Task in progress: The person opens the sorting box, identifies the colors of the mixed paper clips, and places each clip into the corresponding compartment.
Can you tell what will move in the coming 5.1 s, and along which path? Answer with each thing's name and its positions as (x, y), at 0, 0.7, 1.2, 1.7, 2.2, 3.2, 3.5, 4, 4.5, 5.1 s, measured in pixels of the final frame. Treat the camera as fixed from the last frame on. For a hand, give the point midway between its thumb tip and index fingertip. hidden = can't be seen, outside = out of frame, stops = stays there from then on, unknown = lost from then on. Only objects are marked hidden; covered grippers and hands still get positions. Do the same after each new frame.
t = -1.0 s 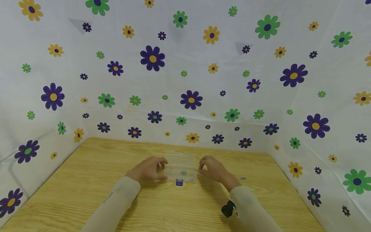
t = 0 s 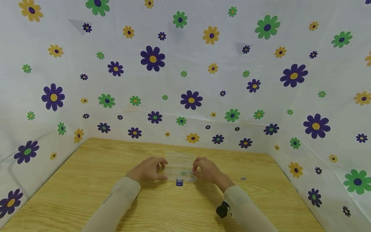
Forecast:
blue paper clip: (243, 179) (243, 179) hidden hidden hidden (243, 178) (243, 178) (244, 178) (243, 177) (234, 172)
right hand: (195, 172) (198, 171) (217, 167) (231, 171) (237, 173) (244, 176) (244, 177) (245, 177) (243, 177) (234, 171)

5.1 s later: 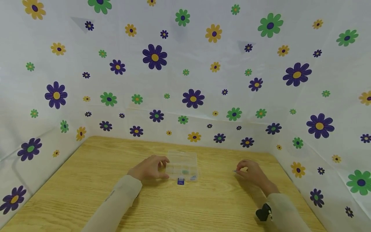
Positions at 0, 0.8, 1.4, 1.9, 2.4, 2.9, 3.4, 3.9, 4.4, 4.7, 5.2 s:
blue paper clip: (236, 171) (220, 169) (205, 170) (196, 172) (194, 174) stops
right hand: (236, 170) (221, 168) (207, 170) (198, 171) (197, 172) (202, 170) (215, 171) (225, 173) (236, 180) (242, 182) (243, 185)

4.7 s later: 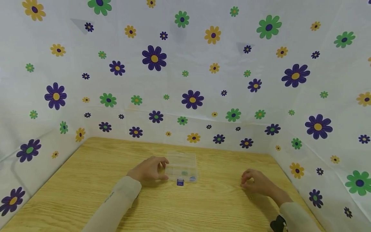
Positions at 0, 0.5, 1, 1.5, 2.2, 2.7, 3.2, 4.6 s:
yellow paper clip: hidden (242, 188) (242, 188) (241, 186) (228, 175) (220, 171) (212, 167) (195, 167)
right hand: (241, 183) (243, 186) (243, 186) (241, 183) (229, 174) (221, 170) (213, 166) (197, 165)

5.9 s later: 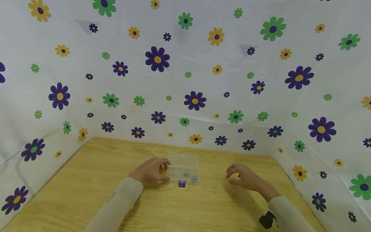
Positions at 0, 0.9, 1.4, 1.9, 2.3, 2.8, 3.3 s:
yellow paper clip: hidden hidden (251, 198) (243, 192) (230, 178) (214, 171) (200, 170)
right hand: (227, 178) (250, 194) (249, 195) (243, 188) (231, 177) (216, 169) (202, 169)

